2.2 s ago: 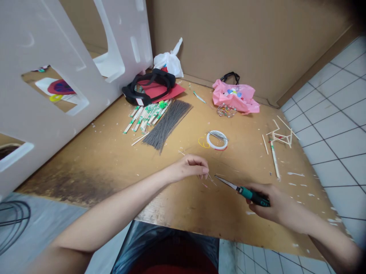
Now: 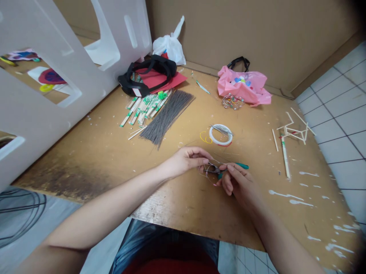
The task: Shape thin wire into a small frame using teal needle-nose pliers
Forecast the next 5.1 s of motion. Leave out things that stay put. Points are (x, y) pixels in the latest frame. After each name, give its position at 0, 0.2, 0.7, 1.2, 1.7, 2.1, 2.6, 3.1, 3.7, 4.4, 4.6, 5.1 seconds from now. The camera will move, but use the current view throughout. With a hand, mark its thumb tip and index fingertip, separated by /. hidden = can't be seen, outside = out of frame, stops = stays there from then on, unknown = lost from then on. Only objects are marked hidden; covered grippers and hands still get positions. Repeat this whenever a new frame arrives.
thin wire loop: (212, 165) (217, 159) (222, 157) (218, 159) (215, 161) (214, 161) (208, 165) (203, 176) stops
left hand: (211, 162)/(212, 159) (212, 162)/(212, 154) (212, 163)/(213, 155) (212, 163)/(212, 158) (211, 157)/(209, 158) (211, 160)/(209, 160) (209, 157)/(205, 162) (203, 155)/(204, 157) (201, 158)/(200, 160) (205, 162)/(205, 165) (209, 161)/(207, 165) (210, 166)/(210, 165)
right hand: (228, 166)/(220, 169) (233, 163)/(227, 164) (238, 162)/(232, 163) (231, 166)/(223, 167) (225, 169)/(217, 172) (224, 169)/(217, 171) (233, 145)/(228, 144) (228, 138)/(226, 138) (213, 155)/(212, 161) (208, 164)/(207, 167) (209, 165)/(209, 167) (211, 169)/(210, 170)

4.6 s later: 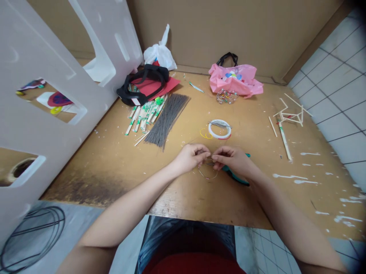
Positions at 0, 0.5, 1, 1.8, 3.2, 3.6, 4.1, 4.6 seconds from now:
teal needle-nose pliers: (225, 167) (225, 167) (225, 167) (225, 167) (245, 163) (255, 166) (280, 145) (249, 157)
right hand: (212, 157)/(212, 159) (214, 161)/(214, 162) (215, 159)/(215, 160) (212, 162)/(214, 164) (258, 172)/(252, 160) (268, 169)/(266, 166) (280, 155)/(279, 150) (254, 156)/(255, 147)

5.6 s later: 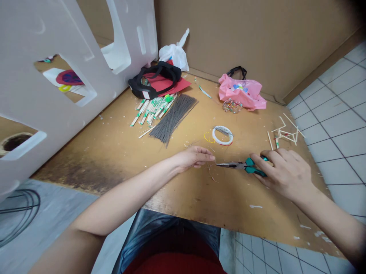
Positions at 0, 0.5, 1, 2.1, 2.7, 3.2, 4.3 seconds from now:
teal needle-nose pliers: (249, 166) (249, 170) (258, 169) (245, 167) (244, 168) (243, 167) (242, 164)
right hand: (254, 165)/(252, 157) (256, 172)/(255, 168) (270, 171)/(269, 168) (253, 165)/(249, 158) (255, 164)/(249, 159) (254, 165)/(249, 160) (240, 169)/(243, 159)

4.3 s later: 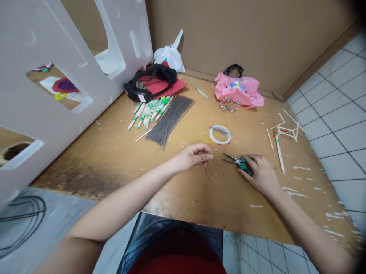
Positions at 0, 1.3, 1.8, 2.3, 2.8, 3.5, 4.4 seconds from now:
thin wire loop: (214, 170) (208, 177) (204, 180) (204, 185) (209, 174) (209, 178) (214, 174)
left hand: (214, 156)/(210, 158) (205, 164)/(205, 165) (202, 165)/(202, 166) (200, 169)/(202, 170) (203, 163)/(204, 164) (204, 163)/(205, 165) (217, 173)/(215, 173)
right hand: (239, 169)/(242, 158) (225, 160)/(221, 160) (224, 163)/(218, 166) (223, 164)/(218, 167) (224, 167)/(219, 167) (221, 172)/(217, 171) (219, 170)/(217, 174)

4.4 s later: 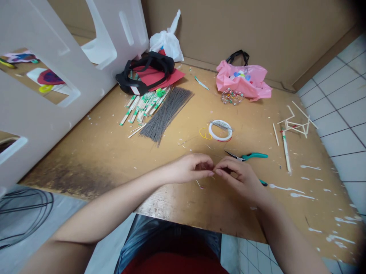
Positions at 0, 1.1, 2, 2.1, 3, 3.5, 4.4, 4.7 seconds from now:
thin wire loop: (210, 174) (207, 157) (213, 161) (211, 162) (214, 164) (213, 166) (211, 166) (210, 166)
left hand: (214, 174)/(212, 173) (208, 144)/(205, 147) (213, 153)/(208, 155) (212, 151)/(207, 153) (211, 154)/(211, 155) (211, 156)/(213, 158) (205, 161)/(215, 162) (204, 161)/(208, 163)
right hand: (217, 171)/(214, 174) (212, 166)/(213, 172) (218, 158)/(214, 167) (215, 162)/(212, 165) (220, 159)/(216, 161) (220, 159)/(218, 162) (217, 161)/(212, 161) (217, 162)/(212, 164)

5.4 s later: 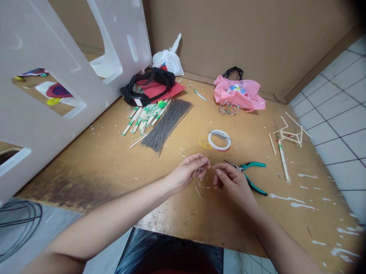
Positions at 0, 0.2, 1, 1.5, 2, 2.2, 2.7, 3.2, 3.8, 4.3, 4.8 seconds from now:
teal needle-nose pliers: (242, 170) (242, 170) (242, 170) (242, 170) (242, 170) (242, 170) (242, 170) (242, 170) (243, 172) (279, 170) (251, 187)
thin wire loop: (206, 174) (204, 174) (204, 182) (204, 177) (208, 175) (209, 174) (209, 175) (209, 175) (205, 188) (205, 184) (202, 183)
left hand: (208, 158)/(208, 165) (209, 158)/(207, 164) (209, 160)/(209, 166) (208, 158)/(208, 163) (211, 162)/(209, 164) (211, 166)/(210, 169) (209, 161)/(212, 166) (208, 159)/(213, 163) (207, 168)/(209, 173) (208, 164)/(209, 169) (210, 165)/(211, 172)
right hand: (217, 169)/(213, 169) (214, 171)/(210, 169) (252, 184)/(247, 171) (215, 180)/(210, 181) (219, 172)/(215, 174) (220, 173)/(215, 175) (221, 174)/(212, 170) (218, 175)/(213, 170) (254, 188)/(244, 165) (269, 181)/(260, 166) (260, 196)/(251, 177)

